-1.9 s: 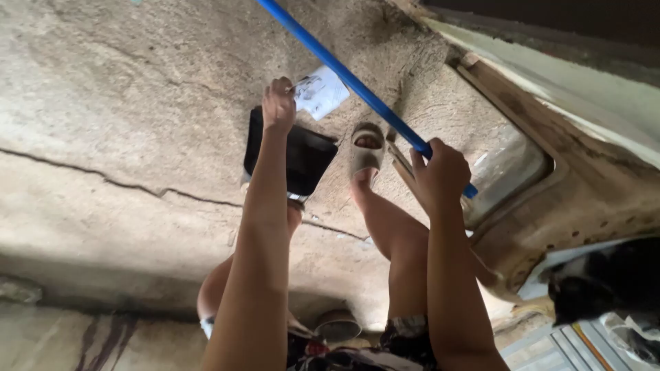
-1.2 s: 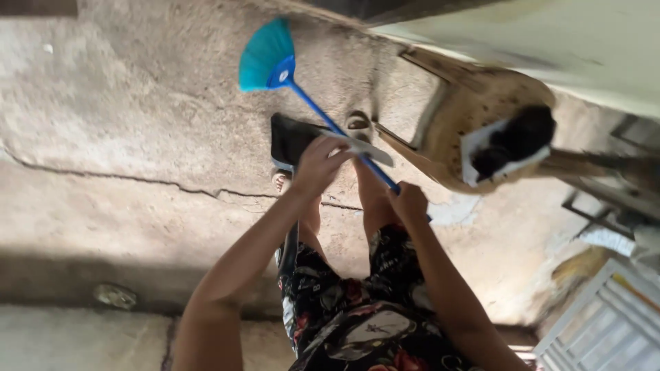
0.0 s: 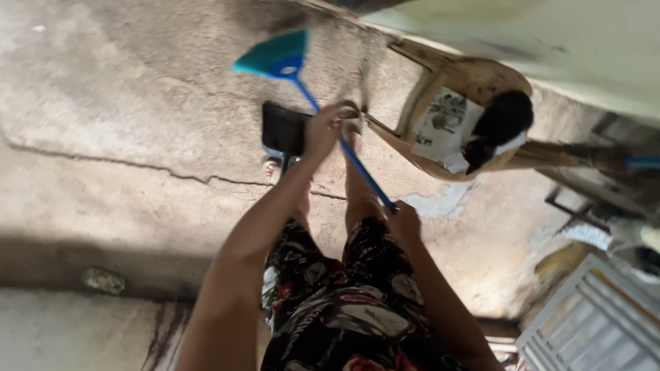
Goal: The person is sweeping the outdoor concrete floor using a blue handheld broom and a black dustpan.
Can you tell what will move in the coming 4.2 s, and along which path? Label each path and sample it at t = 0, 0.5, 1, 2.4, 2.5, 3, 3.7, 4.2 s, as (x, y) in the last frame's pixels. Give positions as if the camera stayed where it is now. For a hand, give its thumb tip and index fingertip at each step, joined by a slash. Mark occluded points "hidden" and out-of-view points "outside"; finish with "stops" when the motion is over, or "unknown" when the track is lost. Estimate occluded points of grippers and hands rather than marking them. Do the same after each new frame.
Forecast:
blue broom with turquoise bristles: (312, 101) (328, 124) (305, 107) (67, 6) (124, 33) (135, 98) (251, 122) (265, 167)
black long-handled dustpan: (285, 139) (280, 151) (230, 177) (48, 139) (46, 126) (41, 90) (79, 78) (186, 68)
left hand: (342, 121)/(349, 109) (291, 223)/(290, 235) (232, 263)/(234, 268) outside outside outside outside outside
right hand: (382, 206)/(391, 208) (371, 195)/(371, 185) (357, 164)/(354, 161) (133, 73)/(135, 84) (184, 105)/(180, 118) (128, 204)/(138, 188) (227, 182)/(222, 180) (197, 229)/(211, 214)

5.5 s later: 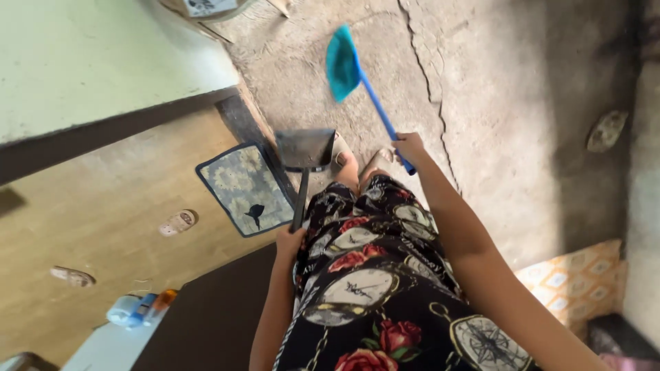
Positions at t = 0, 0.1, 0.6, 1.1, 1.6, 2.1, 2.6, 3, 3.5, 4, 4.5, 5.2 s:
blue broom with turquoise bristles: (369, 90) (380, 91) (503, 178) (470, 175) (543, 212) (478, 170) (480, 161) (504, 154) (452, 146) (551, 150) (573, 203) outside
black long-handled dustpan: (305, 159) (310, 158) (354, 147) (428, 166) (452, 164) (431, 156) (409, 144) (406, 134) (404, 131) (428, 130) (499, 125) (579, 124)
left hand: (304, 230)/(303, 234) (307, 224)/(306, 229) (332, 211)/(331, 212) (384, 222)/(382, 226) (402, 212)/(400, 216) (388, 206)/(385, 210) (371, 196)/(369, 201) (367, 188)/(364, 194) (365, 190)/(362, 196) (384, 186)/(380, 187) (454, 186)/(451, 189) (530, 192)/(529, 193)
right hand: (392, 143)/(392, 139) (405, 158)/(404, 150) (480, 246)/(483, 240) (451, 213)/(450, 209) (512, 268)/(517, 257) (458, 233)/(456, 233) (454, 218)/(453, 218) (493, 237)/(493, 225) (437, 190)/(434, 186) (526, 231)/(531, 218) (543, 219)/(543, 223) outside

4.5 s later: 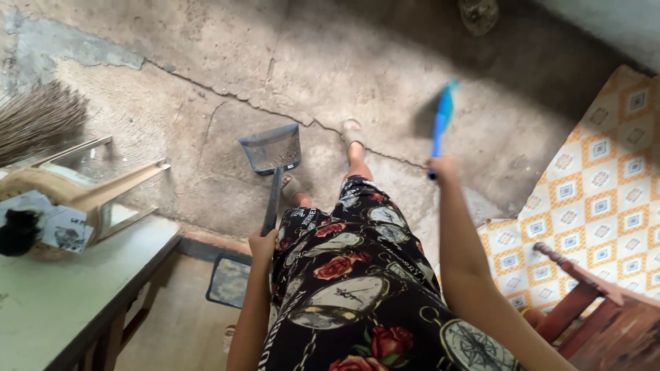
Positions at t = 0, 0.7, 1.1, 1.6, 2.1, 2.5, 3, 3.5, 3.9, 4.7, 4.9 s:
blue broom with turquoise bristles: (439, 129) outside (303, 81) (337, 5) (271, 108) (258, 64) outside outside (163, 74) (138, 80) (180, 112)
black long-handled dustpan: (274, 158) (318, 112) (290, 140) (266, 186) (261, 195) (236, 187) (205, 145) (173, 131) (197, 158) (238, 211) (240, 215)
left hand: (276, 230)/(276, 234) (322, 196)/(322, 197) (323, 216)/(323, 218) (307, 239)/(309, 241) (297, 259)/(298, 260) (274, 245)/(275, 247) (251, 200)/(253, 203) (230, 170)/(233, 171) (262, 184)/(264, 186) (303, 227)/(302, 225) (300, 230)/(302, 229)
right hand: (428, 162)/(430, 165) (453, 61)/(452, 59) (345, 110)/(343, 106) (395, 60)/(392, 49) (309, 143)/(311, 140) (344, 105)/(338, 90) (280, 11)/(280, 10) outside (216, 67)/(218, 67) (186, 72)/(191, 68) (243, 93)/(243, 92)

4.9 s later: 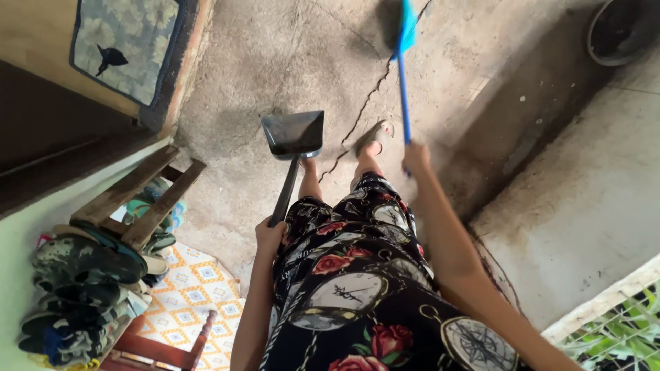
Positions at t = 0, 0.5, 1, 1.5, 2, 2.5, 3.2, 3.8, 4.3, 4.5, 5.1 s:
blue broom with turquoise bristles: (402, 72) (421, 69) (367, 107) (415, 129) (362, 104) (394, 111) (405, 50) (314, 138) (345, 90) (295, 142) (346, 80)
black long-handled dustpan: (295, 144) (283, 138) (261, 141) (256, 138) (271, 135) (284, 124) (295, 115) (281, 118) (284, 118) (279, 125) (288, 121)
left hand: (285, 223)/(285, 223) (260, 213)/(261, 209) (238, 212)/(238, 209) (234, 208)/(232, 209) (250, 204)/(248, 203) (268, 195)/(265, 196) (288, 164)/(284, 161) (290, 154)/(285, 160) stops
right hand: (406, 153)/(406, 149) (418, 156)/(417, 151) (386, 202)/(386, 193) (400, 179)/(402, 180) (391, 195)/(391, 185) (400, 169)/(399, 168) (426, 132)/(425, 117) (351, 228)/(350, 202) (346, 175)/(348, 165) (316, 226)/(321, 211) (348, 154)/(346, 153)

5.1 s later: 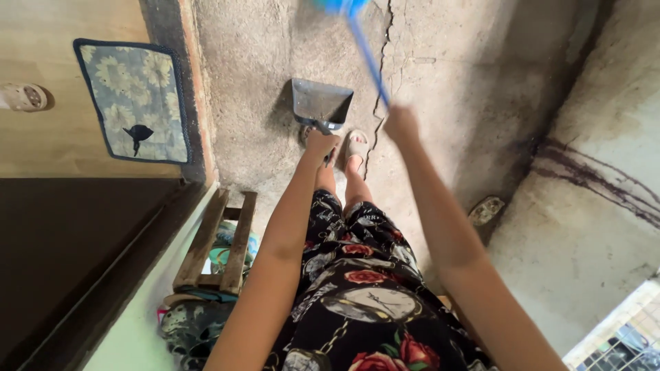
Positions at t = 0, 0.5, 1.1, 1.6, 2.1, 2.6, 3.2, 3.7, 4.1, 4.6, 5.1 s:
blue broom with turquoise bristles: (360, 37) (382, 85) (352, 138) (397, 80) (359, 155) (320, 108) (336, 128) (309, 200) (355, 194) (300, 226) (325, 164)
black long-handled dustpan: (321, 110) (326, 112) (329, 122) (322, 141) (316, 152) (305, 172) (299, 180) (284, 203) (280, 207) (257, 220) (259, 222)
left hand: (338, 139)/(334, 148) (339, 141)/(336, 143) (338, 143)/(335, 147) (329, 188)/(326, 190) (320, 187)/(317, 190) (310, 212)/(308, 214) (307, 219)/(305, 223) (298, 221)/(293, 230) (281, 239)/(277, 242) (264, 245)/(259, 248) (259, 252)/(256, 255)
right hand: (393, 115)/(391, 115) (448, 194)/(450, 173) (416, 217)/(411, 199) (431, 168)/(432, 150) (437, 229)/(433, 211) (377, 168)/(372, 156) (416, 204)/(406, 184) (358, 246)/(355, 239) (394, 274)/(399, 257) (344, 286)/(343, 277) (358, 224)/(360, 208)

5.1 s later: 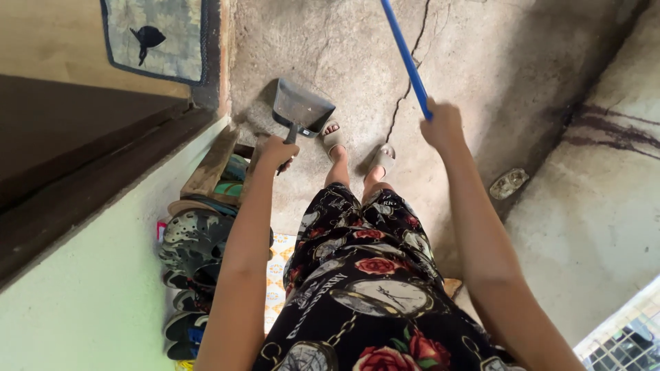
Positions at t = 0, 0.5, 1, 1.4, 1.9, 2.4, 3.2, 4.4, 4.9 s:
blue broom with turquoise bristles: (397, 34) (332, 138) (424, 37) (369, 51) (367, 160) (313, 118) (336, 118) (365, 198) (390, 142)
black long-handled dustpan: (300, 113) (285, 117) (305, 134) (327, 160) (330, 175) (323, 181) (322, 191) (343, 207) (352, 201)
left hand: (295, 152)/(291, 155) (296, 152)/(291, 156) (308, 175)/(304, 180) (337, 206)/(335, 207) (345, 200)/(344, 205) (346, 208)/(345, 211) (347, 211)/(348, 218) (371, 224)/(372, 229) (372, 233)/(371, 236)
right hand: (424, 118)/(428, 99) (393, 189)/(386, 183) (489, 118)/(492, 94) (432, 102)/(422, 91) (457, 196)/(443, 179) (370, 142)/(370, 139) (386, 150)/(385, 145) (416, 229)/(414, 221) (450, 174)/(447, 161)

